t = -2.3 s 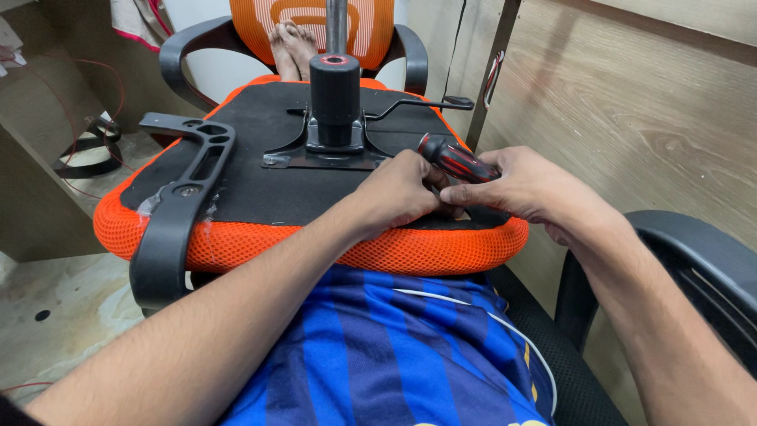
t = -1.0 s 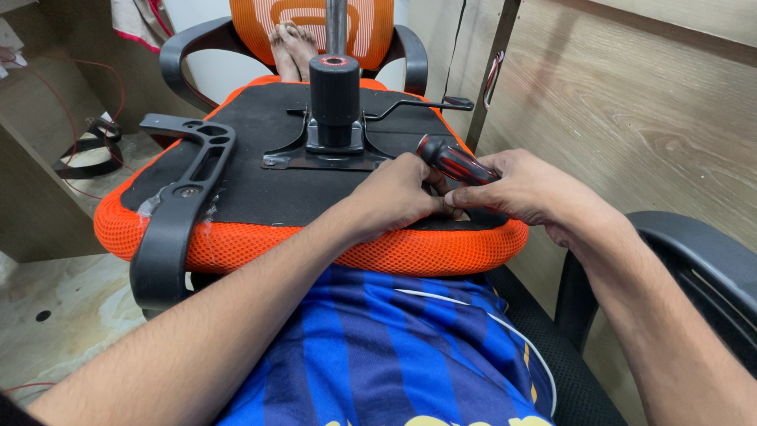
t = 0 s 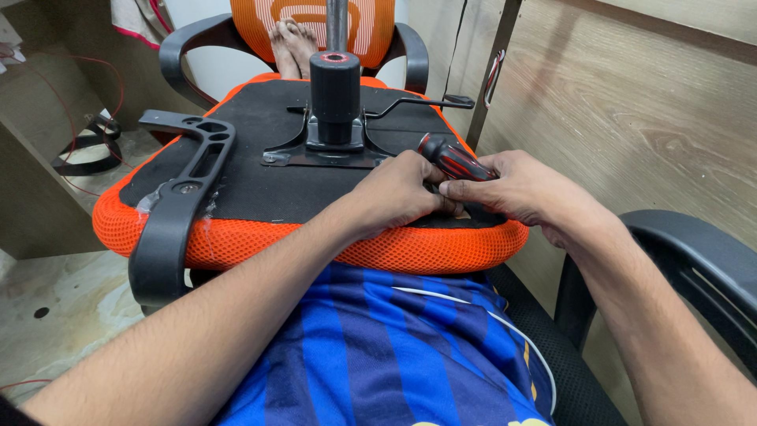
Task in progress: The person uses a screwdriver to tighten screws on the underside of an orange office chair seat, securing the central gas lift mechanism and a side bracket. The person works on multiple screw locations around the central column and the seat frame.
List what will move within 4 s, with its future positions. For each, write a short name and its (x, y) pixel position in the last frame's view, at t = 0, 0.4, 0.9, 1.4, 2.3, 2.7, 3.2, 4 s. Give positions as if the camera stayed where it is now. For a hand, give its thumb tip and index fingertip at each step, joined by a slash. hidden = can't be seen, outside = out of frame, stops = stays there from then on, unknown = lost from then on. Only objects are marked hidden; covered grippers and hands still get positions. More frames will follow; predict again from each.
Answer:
left hand: (457, 211)/(455, 197) (455, 210)/(452, 204) (460, 215)/(451, 206) (461, 216)/(453, 201) (454, 212)/(445, 209) (455, 210)/(451, 208) (456, 210)/(457, 205) (458, 215)/(452, 209)

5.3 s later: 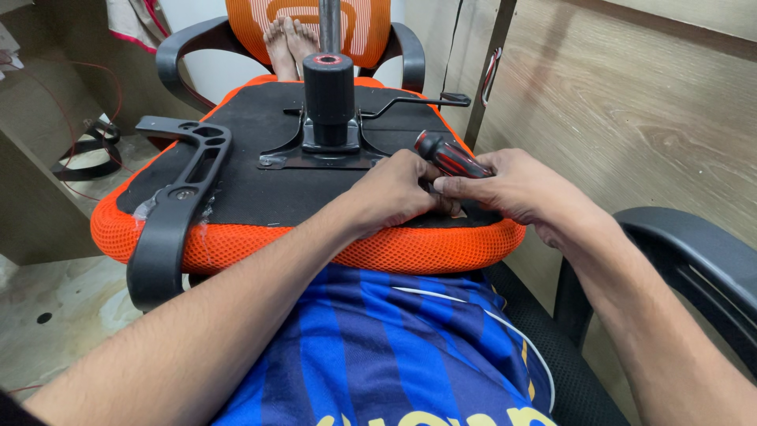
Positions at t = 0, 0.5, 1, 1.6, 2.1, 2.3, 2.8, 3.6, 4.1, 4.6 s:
red and black screwdriver: (468, 168) (545, 75) (509, 82) (502, 83) (483, 86) (466, 79) (451, 82) (481, 80) (486, 84) (468, 84)
left hand: (457, 213)/(455, 197) (453, 213)/(448, 205) (452, 211)/(447, 206) (452, 213)/(446, 207) (467, 191)/(461, 195) (464, 189)/(465, 194) (464, 181)/(469, 192) (464, 195)/(463, 200) (463, 199)/(458, 198) (458, 192)/(464, 192)
right hand: (440, 186)/(456, 197) (542, 48)/(540, 45) (503, 52)/(503, 49) (499, 53)/(500, 47) (492, 64)/(472, 46) (449, 77)/(472, 49) (452, 82)/(445, 54) (453, 89)/(468, 60) (466, 94)/(481, 76) (470, 99)/(471, 79)

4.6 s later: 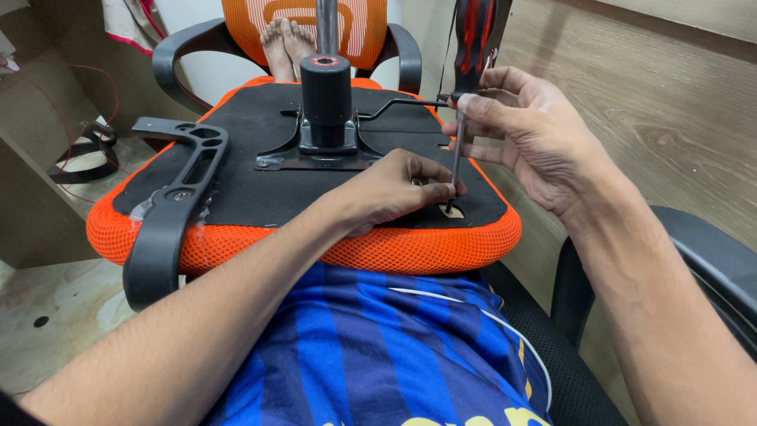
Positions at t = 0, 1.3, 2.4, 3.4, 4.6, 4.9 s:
red and black screwdriver: (466, 85) (472, 80) (493, 89) (470, 87) (464, 89) (455, 89)
right hand: (468, 100)/(469, 80) (450, 89)/(444, 80) (468, 96)/(481, 81) (476, 89)/(457, 83) (468, 96)/(457, 85) (440, 105)/(438, 85)

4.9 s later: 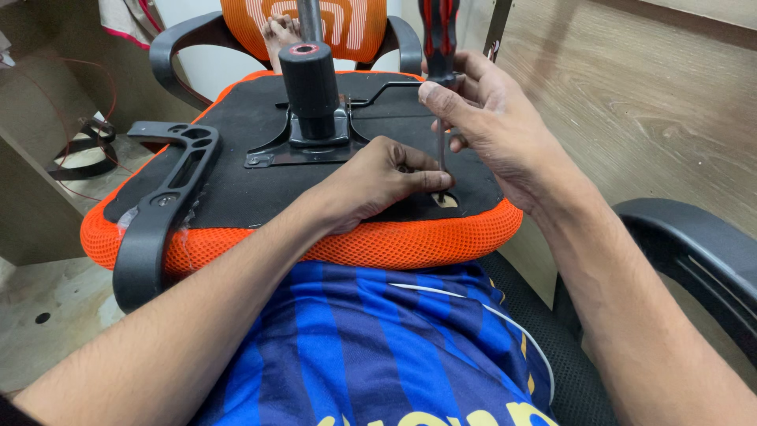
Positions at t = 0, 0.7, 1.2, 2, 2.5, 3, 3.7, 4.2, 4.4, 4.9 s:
red and black screwdriver: (440, 73) (445, 70) (451, 75) (428, 74) (452, 73) (442, 75) (461, 79) (439, 80) (431, 82) (450, 79)
left hand: (449, 181)/(452, 190) (440, 181)/(446, 180) (446, 188)/(443, 187) (450, 182)/(454, 191) (450, 182)/(453, 194) (453, 184)/(454, 195) (450, 195)/(450, 194) (452, 197)/(447, 195) (450, 192)/(443, 201) (448, 190)/(450, 196)
right hand: (424, 91)/(424, 70) (449, 76)/(425, 70) (425, 88)/(447, 72) (432, 88)/(415, 79) (445, 82)/(433, 75) (435, 91)/(424, 80) (436, 108)/(446, 81) (434, 123)/(438, 101) (420, 124)/(435, 88) (437, 96)/(440, 81)

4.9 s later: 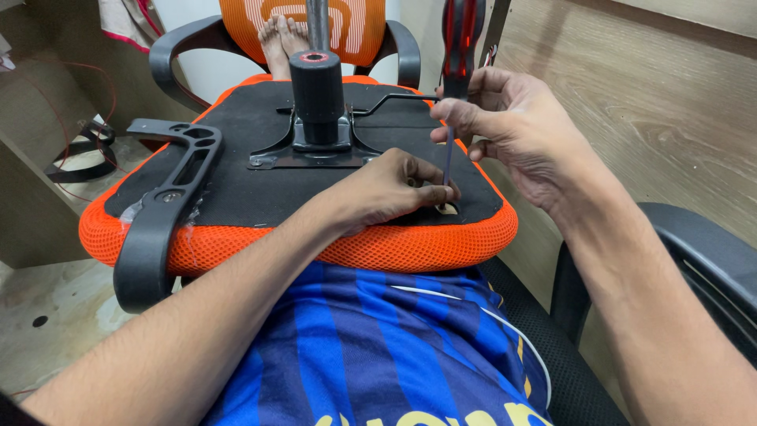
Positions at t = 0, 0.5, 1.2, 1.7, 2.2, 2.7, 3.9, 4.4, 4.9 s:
red and black screwdriver: (455, 89) (441, 89) (463, 88) (447, 89) (438, 91) (438, 94) (433, 95) (444, 96) (467, 95)
right hand: (444, 105)/(445, 91) (432, 108)/(432, 91) (437, 113)/(450, 86) (432, 117)/(450, 94) (434, 125)/(424, 111) (420, 129)/(428, 109) (428, 125)/(415, 108) (418, 123)/(419, 95) (425, 114)/(446, 90)

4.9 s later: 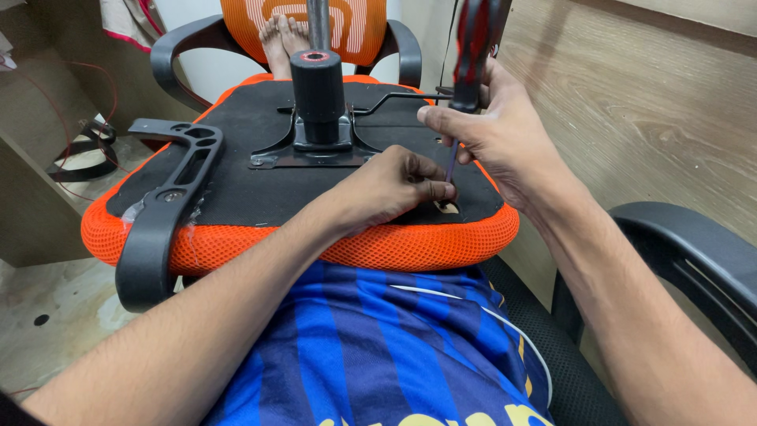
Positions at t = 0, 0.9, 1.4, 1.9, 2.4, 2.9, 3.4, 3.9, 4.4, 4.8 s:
red and black screwdriver: (466, 95) (451, 92) (458, 92) (465, 93) (465, 95) (468, 99) (490, 103) (471, 99) (469, 99) (457, 98)
left hand: (448, 193)/(447, 202) (448, 185)/(450, 195) (448, 185)/(445, 202) (449, 183)/(448, 202) (445, 184)/(451, 190) (451, 179)/(461, 178) (448, 175)/(449, 191) (451, 180)/(452, 198) (451, 181)/(457, 151) (449, 182)/(454, 158)
right hand: (425, 114)/(445, 90) (448, 108)/(438, 90) (457, 104)/(448, 91) (456, 104)/(446, 96) (443, 106)/(439, 93) (430, 119)/(431, 103) (435, 117)/(456, 99) (450, 109)/(441, 100) (432, 111)/(443, 92) (447, 110)/(456, 96)

